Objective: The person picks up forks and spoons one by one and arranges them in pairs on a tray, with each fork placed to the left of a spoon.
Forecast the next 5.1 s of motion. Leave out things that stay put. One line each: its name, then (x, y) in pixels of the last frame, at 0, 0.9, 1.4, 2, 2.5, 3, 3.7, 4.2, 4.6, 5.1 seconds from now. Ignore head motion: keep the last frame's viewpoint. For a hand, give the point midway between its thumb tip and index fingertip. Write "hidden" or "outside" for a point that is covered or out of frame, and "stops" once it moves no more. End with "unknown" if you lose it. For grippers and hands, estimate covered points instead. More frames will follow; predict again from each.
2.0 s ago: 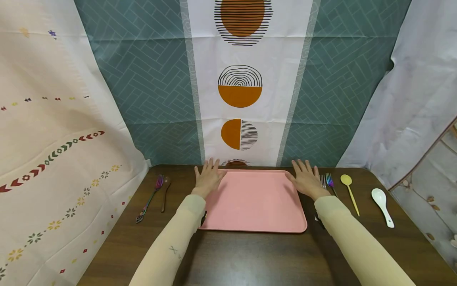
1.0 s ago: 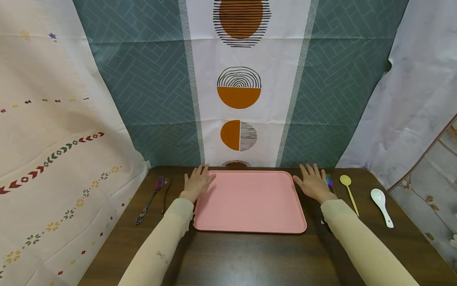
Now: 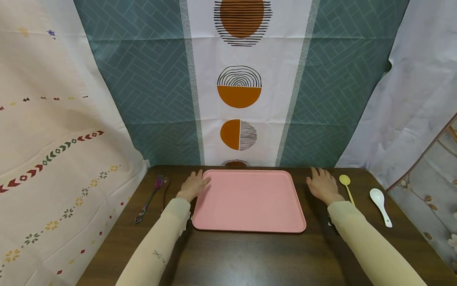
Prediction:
right hand: (310, 173) (320, 184) (321, 191) (322, 192) (322, 193) (321, 193) (322, 193) (321, 192) (321, 192) (317, 183)

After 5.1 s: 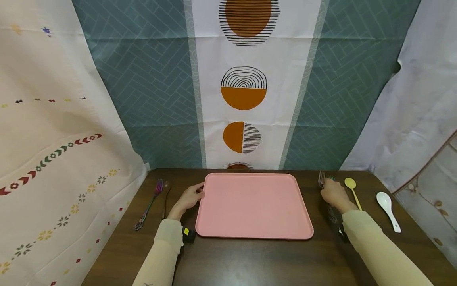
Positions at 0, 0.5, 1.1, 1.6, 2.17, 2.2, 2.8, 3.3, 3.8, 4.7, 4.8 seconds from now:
ornate silver fork: (328, 199) (307, 194) (280, 194) (268, 195) (253, 195) (252, 195) (243, 198) (234, 202) (230, 202) (224, 203) (223, 202)
right hand: (323, 187) (301, 181) (273, 181) (260, 182) (243, 184) (242, 184) (234, 189) (226, 192) (224, 194) (219, 196) (218, 196)

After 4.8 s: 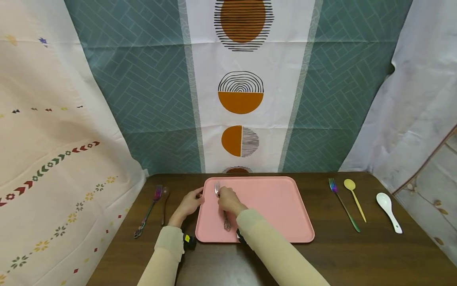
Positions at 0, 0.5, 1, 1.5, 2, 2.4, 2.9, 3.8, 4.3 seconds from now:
right hand: (217, 200) (213, 200) (213, 202) (213, 201) (214, 201) (214, 202) (219, 194) (241, 191) (258, 185)

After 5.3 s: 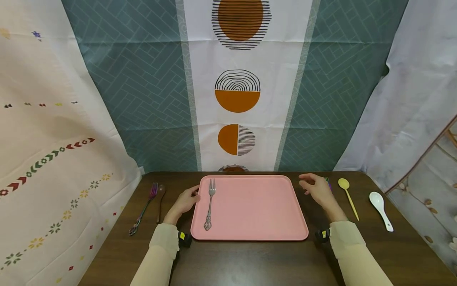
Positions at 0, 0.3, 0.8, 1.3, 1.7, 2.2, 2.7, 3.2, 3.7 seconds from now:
right hand: (299, 180) (309, 182) (328, 183) (344, 187) (347, 189) (348, 190) stops

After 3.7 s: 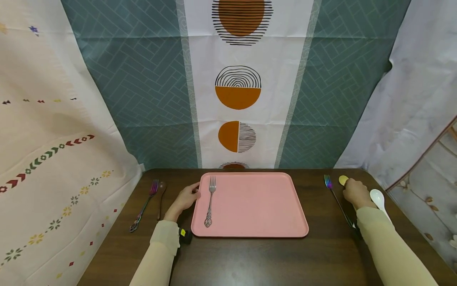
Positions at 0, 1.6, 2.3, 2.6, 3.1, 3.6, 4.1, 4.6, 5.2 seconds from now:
yellow spoon: (351, 197) hidden (343, 184) (337, 182) (329, 181) (320, 181) (313, 181) (307, 181) (298, 182)

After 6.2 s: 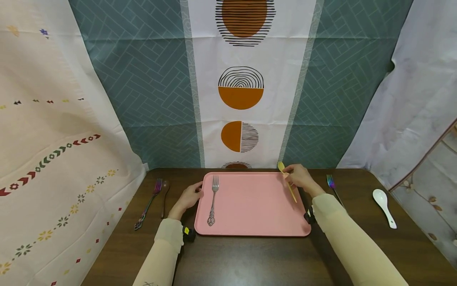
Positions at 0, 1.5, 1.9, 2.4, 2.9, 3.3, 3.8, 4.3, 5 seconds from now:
yellow spoon: (288, 182) (269, 187) (262, 188) (257, 191) (251, 193) (247, 195) (241, 196) (235, 198) (231, 201)
right hand: (283, 176) (264, 181) (257, 182) (252, 186) (246, 187) (241, 189) (236, 191) (231, 193) (229, 197)

